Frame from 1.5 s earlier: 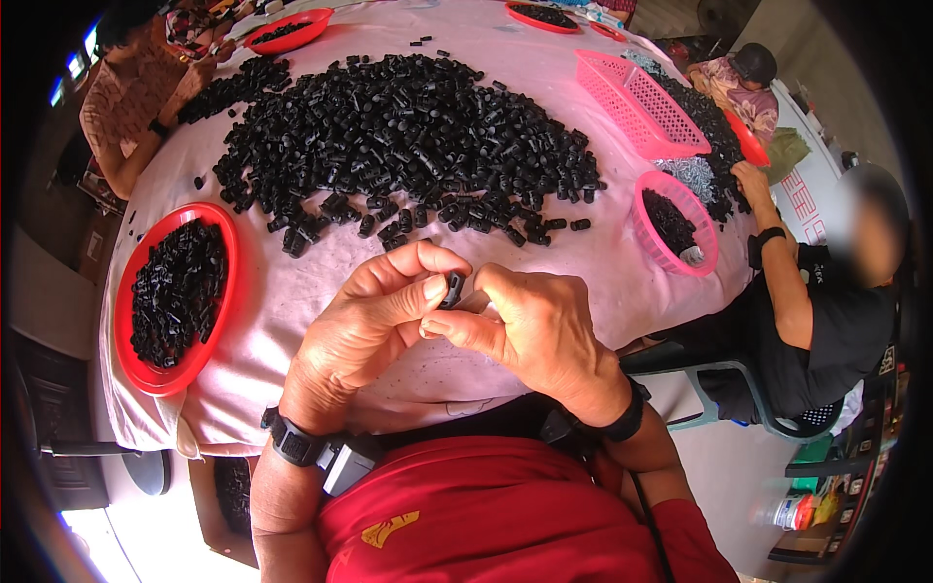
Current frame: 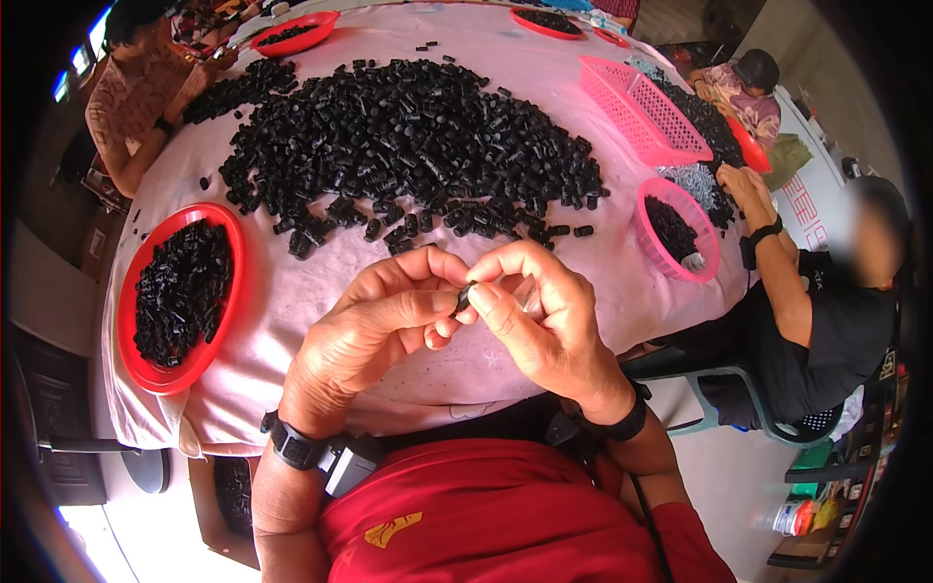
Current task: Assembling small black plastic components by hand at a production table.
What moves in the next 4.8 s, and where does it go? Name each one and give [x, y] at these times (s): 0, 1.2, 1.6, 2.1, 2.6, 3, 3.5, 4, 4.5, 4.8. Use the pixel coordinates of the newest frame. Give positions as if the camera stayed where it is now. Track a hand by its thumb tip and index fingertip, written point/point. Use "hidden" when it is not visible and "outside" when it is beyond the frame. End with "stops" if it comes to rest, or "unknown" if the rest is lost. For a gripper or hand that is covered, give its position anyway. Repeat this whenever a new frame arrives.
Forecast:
small black plastic component: [465, 297] [449, 274] hidden hidden hidden hidden hidden hidden hidden hidden
small black plastic component: [399, 246] [399, 246] [399, 246] [399, 246] [401, 248] [436, 263] [460, 293] [455, 287] [460, 294] [462, 293]
small metal blade: [523, 294] [525, 292] [519, 297] [516, 294] [511, 297] [516, 290] [522, 293] [524, 290] [485, 294] [486, 293]
left hand: [450, 298]/[466, 276] [413, 261]/[438, 248] [162, 241]/[174, 220] [368, 234]/[377, 220] [393, 255]/[396, 235] [428, 271]/[431, 258] [439, 283]/[461, 273] [437, 287]/[459, 272] [440, 290]/[463, 274] [446, 288]/[471, 271]
right hand: [477, 296]/[478, 281] [480, 292]/[473, 261] [480, 296]/[476, 284] [472, 298]/[471, 285] [468, 300]/[470, 287] [469, 291]/[472, 268] [477, 295]/[469, 265] [474, 295]/[485, 273] [444, 329]/[491, 292] [442, 326]/[492, 288]

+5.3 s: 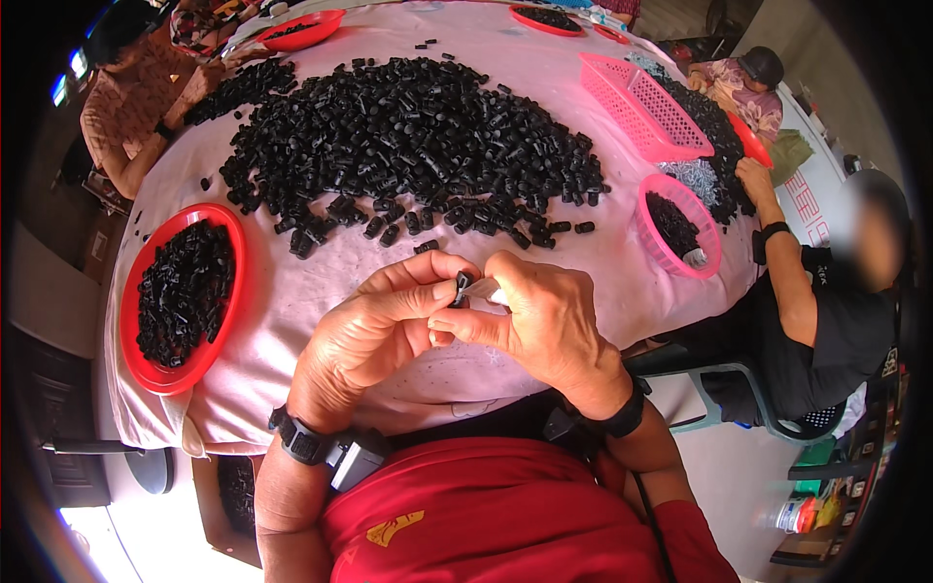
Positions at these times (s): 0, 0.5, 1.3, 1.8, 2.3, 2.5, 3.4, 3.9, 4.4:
small metal blade: [484, 289] [483, 291] [481, 298] [516, 301] [508, 307] [506, 303] [488, 296] [484, 303] [522, 297]
left hand: [444, 284]/[468, 267] [442, 287]/[464, 270] [442, 283]/[464, 266] [422, 264]/[456, 261] [435, 274]/[460, 257] [438, 277]/[462, 265] [449, 287]/[471, 279] stops
right hand: [442, 323]/[497, 290] [442, 324]/[501, 295] [444, 329]/[486, 296] [473, 307]/[474, 267] [458, 309]/[478, 283] [451, 315]/[488, 289] [443, 329]/[497, 296] [441, 330]/[494, 304] [464, 308]/[481, 272]

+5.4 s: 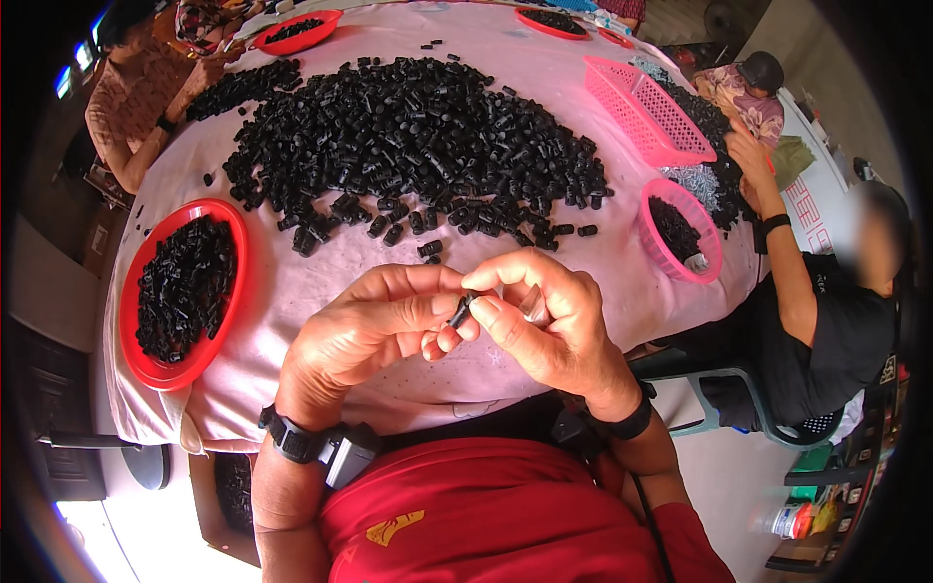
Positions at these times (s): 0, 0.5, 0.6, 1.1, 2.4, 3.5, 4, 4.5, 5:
small black plastic component: [462, 309] [462, 295] [460, 294] [463, 296] [460, 297] [465, 291] [466, 294] [462, 293] [439, 252]
small metal blade: [529, 302] [496, 296] [496, 294] [489, 296] [519, 301] [499, 292] [494, 294] [494, 295] [531, 283]
left hand: [442, 300]/[476, 289] [444, 280]/[475, 271] [442, 282]/[477, 272] [444, 287]/[474, 274] [444, 283]/[473, 273] [450, 281]/[480, 272] [461, 287]/[482, 279] [453, 284]/[473, 279] [406, 235]/[433, 231]
right hand: [476, 313]/[476, 287] [445, 336]/[498, 291] [445, 335]/[502, 292] [446, 327]/[503, 298] [469, 318]/[490, 279] [449, 324]/[498, 287] [445, 329]/[501, 292] [446, 326]/[495, 296] [483, 285]/[502, 271]

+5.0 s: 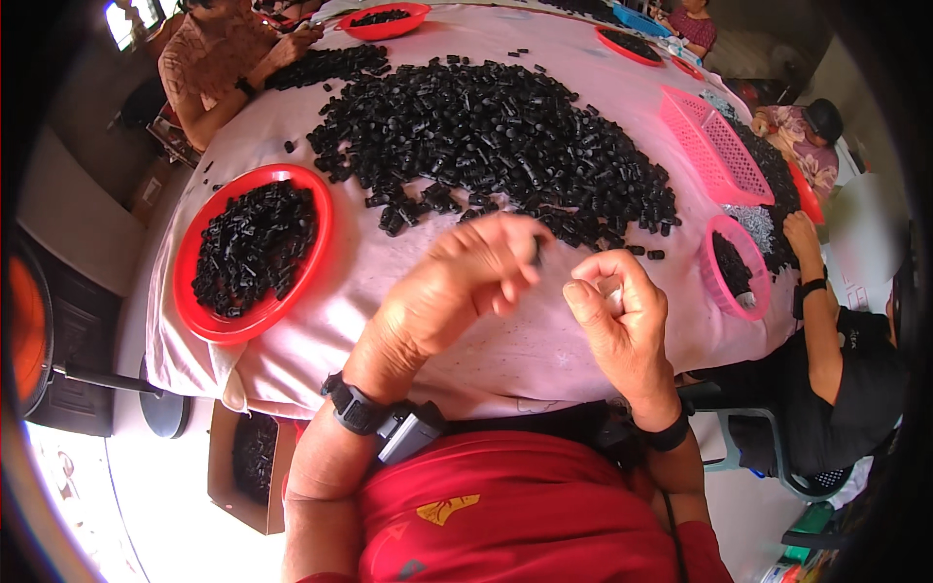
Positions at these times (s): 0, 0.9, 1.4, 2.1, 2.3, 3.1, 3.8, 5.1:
small black plastic component: hidden [404, 220] [409, 227] [536, 275] [544, 286] [549, 293] [551, 294] [552, 274]
small metal blade: [611, 293] [584, 281] [578, 284] [580, 295] [579, 295] [570, 299] [570, 300] [600, 311]
left hand: [509, 230]/[529, 230] [406, 223]/[409, 191] [418, 231]/[417, 222] [523, 260]/[549, 263] [531, 270]/[554, 270] [537, 278]/[560, 274] [539, 282]/[559, 278] [532, 264]/[555, 255]
right hand: [568, 288]/[585, 277] [563, 286]/[572, 280] [553, 291]/[565, 286] [537, 309]/[566, 287] [528, 325]/[573, 288] [529, 320]/[579, 303] [529, 322]/[579, 305] [558, 305]/[574, 280]

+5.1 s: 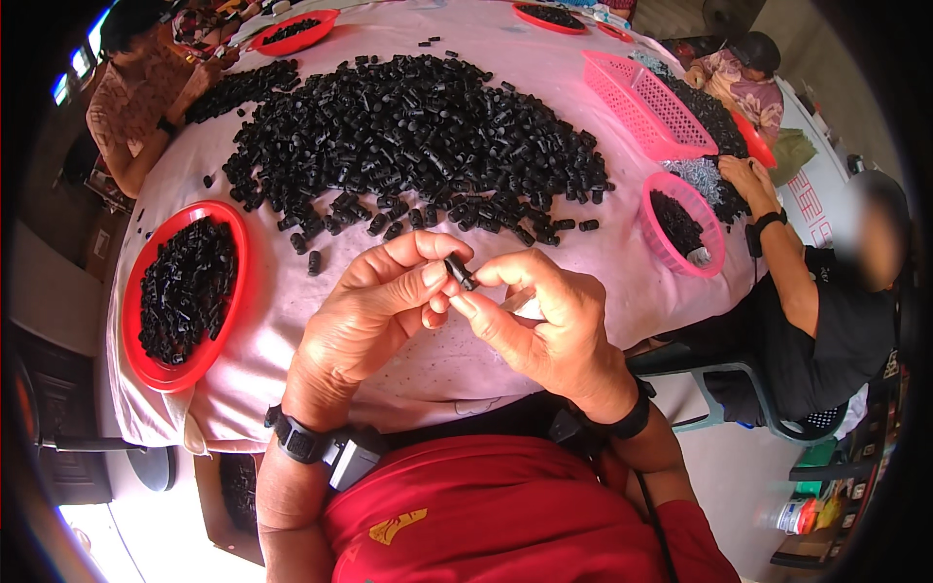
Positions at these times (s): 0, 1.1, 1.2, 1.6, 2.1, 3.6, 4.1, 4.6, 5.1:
small black plastic component: [459, 271] [463, 294] [463, 294] [463, 295] [463, 296] [458, 309] [459, 302] [437, 271] [327, 234]
small metal blade: [519, 302] [492, 293] [492, 293] [490, 293] [490, 294] [532, 294] [528, 299] [528, 294] [494, 304]
left hand: [434, 264]/[463, 250] [455, 282]/[479, 274] [456, 283]/[480, 275] [457, 283]/[478, 277] [457, 282]/[478, 280] [451, 290]/[473, 290] [443, 282]/[471, 282] [414, 257]/[434, 258] [306, 229]/[329, 208]
right hand: [471, 302]/[484, 274] [445, 326]/[501, 296] [446, 325]/[502, 296] [444, 330]/[507, 299] [445, 329]/[508, 300] [475, 307]/[473, 275] [475, 300]/[464, 265] [475, 303]/[474, 272] [452, 310]/[455, 296]

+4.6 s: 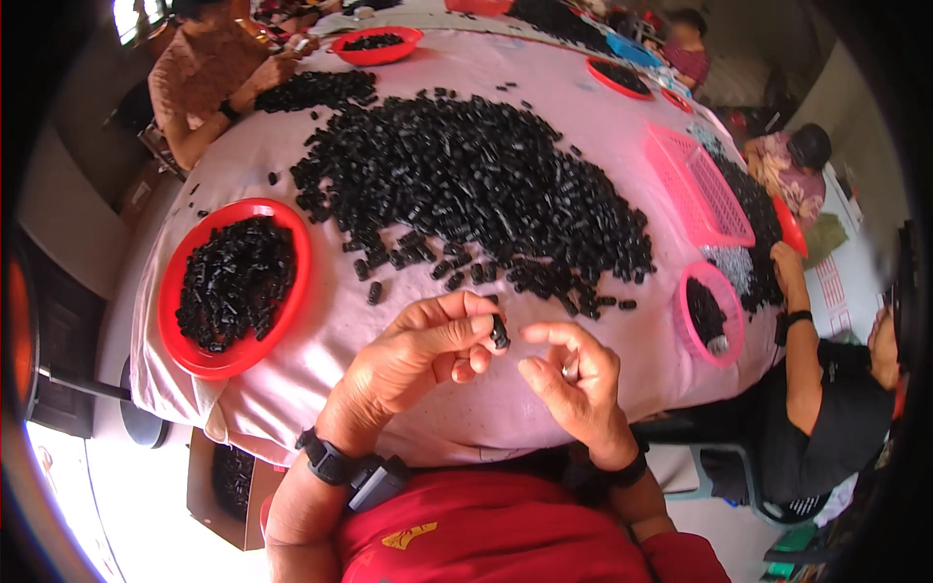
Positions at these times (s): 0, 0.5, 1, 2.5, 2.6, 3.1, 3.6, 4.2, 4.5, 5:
small black plastic component: [499, 332] [405, 279] [420, 279] [382, 262] hidden hidden hidden hidden hidden hidden
small black plastic component: [375, 293] [375, 293] [375, 293] [375, 293] [375, 293] [375, 293] [374, 289] [452, 317] stops
small metal blade: [570, 364] [541, 369] [481, 298] [541, 285] [556, 276] [538, 274] [517, 279] [494, 313] [490, 316] [486, 321]
left hand: [482, 317]/[496, 318] [388, 270]/[410, 254] [394, 269]/[409, 264] [358, 254]/[383, 258] [259, 230]/[280, 224] [324, 257]/[328, 251] [377, 292]/[373, 276] [437, 311]/[458, 292] [444, 315]/[460, 299] [446, 312]/[459, 297]
right hand: [523, 364]/[527, 336] [504, 368]/[508, 356] [438, 310]/[442, 277] [498, 289]/[490, 281] [511, 272]/[503, 266] [498, 271]/[496, 272] [484, 287]/[483, 287] [452, 345]/[480, 322] [455, 350]/[480, 326] [450, 352]/[478, 327]

